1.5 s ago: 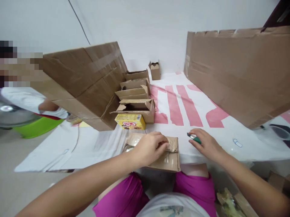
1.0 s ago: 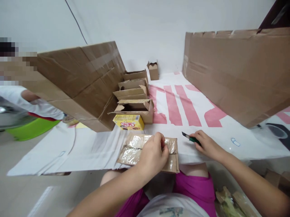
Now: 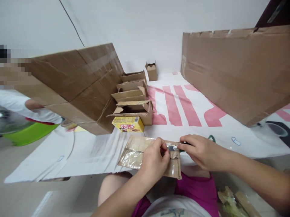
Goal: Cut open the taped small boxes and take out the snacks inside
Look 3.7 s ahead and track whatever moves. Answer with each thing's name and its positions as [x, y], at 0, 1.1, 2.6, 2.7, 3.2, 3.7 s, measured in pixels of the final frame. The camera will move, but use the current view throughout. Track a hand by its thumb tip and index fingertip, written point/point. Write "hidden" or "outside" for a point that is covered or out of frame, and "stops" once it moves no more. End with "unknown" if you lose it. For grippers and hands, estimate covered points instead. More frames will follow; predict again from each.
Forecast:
green utility knife: [184, 147] [182, 141] [182, 143] [185, 137] [193, 140] [193, 140]
scrap of clear tape: hidden hidden [152, 165] [153, 164] [190, 188] [226, 152]
left hand: [166, 150]/[165, 151] [159, 150]/[162, 146] [153, 169]/[155, 166] [155, 169]/[156, 165] outside/[189, 196] outside/[200, 201]
right hand: [193, 153]/[178, 149] [187, 144]/[176, 142] [187, 145]/[176, 142] [188, 139]/[178, 134] [193, 160]/[186, 150] [227, 152]/[229, 154]

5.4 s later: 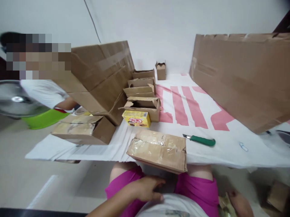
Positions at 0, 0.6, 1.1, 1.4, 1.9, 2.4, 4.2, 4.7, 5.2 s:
small taped cardboard box: [158, 151] [153, 146] [153, 147] [158, 147] [149, 144] [125, 132] [122, 130] stops
red snack packet: hidden [152, 142] [152, 142] [156, 141] [149, 132] [175, 143] [147, 155] [138, 151] [143, 144]
left hand: [164, 206]/[168, 185] [140, 152]/[140, 148] [147, 162]/[148, 160] [147, 161]/[150, 156] [136, 154]/[138, 150] [115, 144]/[102, 138] unknown

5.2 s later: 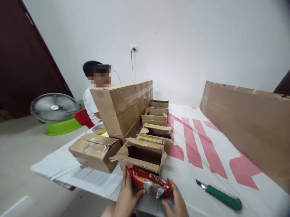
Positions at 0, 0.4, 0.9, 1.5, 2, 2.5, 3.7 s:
small taped cardboard box: [142, 157] [149, 150] [153, 143] [149, 140] [149, 140] [148, 141] [154, 128]
red snack packet: [150, 184] [156, 172] [161, 161] [152, 157] [149, 158] [149, 157] [157, 143]
yellow snack box: [151, 140] [156, 135] [159, 129] [156, 128] [156, 128] [156, 128] [160, 120]
open cardboard box with torn flaps: [157, 134] [157, 134] [162, 125] [161, 124] [161, 124] [161, 124] [158, 116]
left hand: [140, 185]/[129, 167] [149, 176]/[137, 161] [155, 165]/[144, 152] [144, 159]/[139, 153] [153, 162]/[150, 158] [154, 161]/[150, 159] [151, 146]/[143, 134]
right hand: [166, 200]/[169, 183] [168, 196]/[173, 179] [168, 196]/[169, 179] [160, 175]/[163, 158] [172, 140]/[173, 136] [167, 138]/[165, 138] [169, 137]/[166, 135]

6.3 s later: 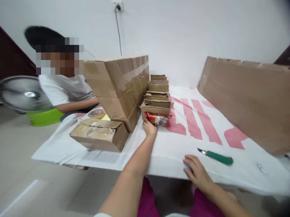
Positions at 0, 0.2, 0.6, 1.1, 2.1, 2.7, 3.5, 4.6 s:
left hand: [154, 125]/[144, 117] [156, 127]/[146, 120] [163, 140]/[157, 132] [162, 152]/[157, 145] [160, 152]/[157, 147] stops
right hand: [185, 168]/[182, 161] [189, 163]/[187, 160] [194, 162]/[190, 160] [196, 160]/[193, 160] [192, 159]/[190, 156] [193, 160]/[191, 159] [193, 161]/[191, 162] [194, 165]/[191, 165]

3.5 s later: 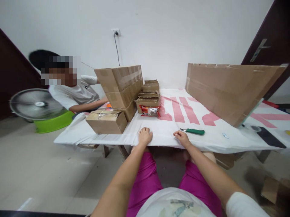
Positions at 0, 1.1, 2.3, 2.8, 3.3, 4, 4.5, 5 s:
green utility knife: [193, 131] [193, 131] [193, 131] [193, 131] [193, 131] [183, 113] [171, 119] [177, 120]
small taped cardboard box: [107, 121] [107, 121] hidden [163, 129] [166, 130] [168, 129] [169, 129] [172, 130]
right hand: [174, 133]/[174, 135] [174, 135]/[173, 136] [174, 136]/[172, 137] [181, 131]/[178, 129] [189, 130]/[188, 128] [187, 114]/[185, 112] [174, 119]/[175, 118] [182, 122]/[182, 120]

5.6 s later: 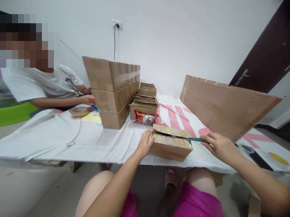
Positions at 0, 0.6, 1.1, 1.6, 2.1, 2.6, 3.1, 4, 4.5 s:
green utility knife: [198, 140] [198, 141] [195, 151] stops
left hand: [153, 137]/[155, 130] [154, 136]/[156, 129] [154, 137]/[156, 130] [153, 137]/[155, 130] [155, 138]/[157, 131] [154, 139]/[155, 132] [153, 137]/[151, 129] [144, 130]/[144, 132] [150, 134]/[155, 138]
right hand: [203, 142]/[200, 138] [200, 144]/[198, 141] [186, 134]/[183, 128] [187, 128]/[187, 128] [193, 139]/[190, 141] [190, 142]/[186, 140] [185, 146]/[182, 148] [192, 147]/[191, 142] [198, 143]/[192, 146]

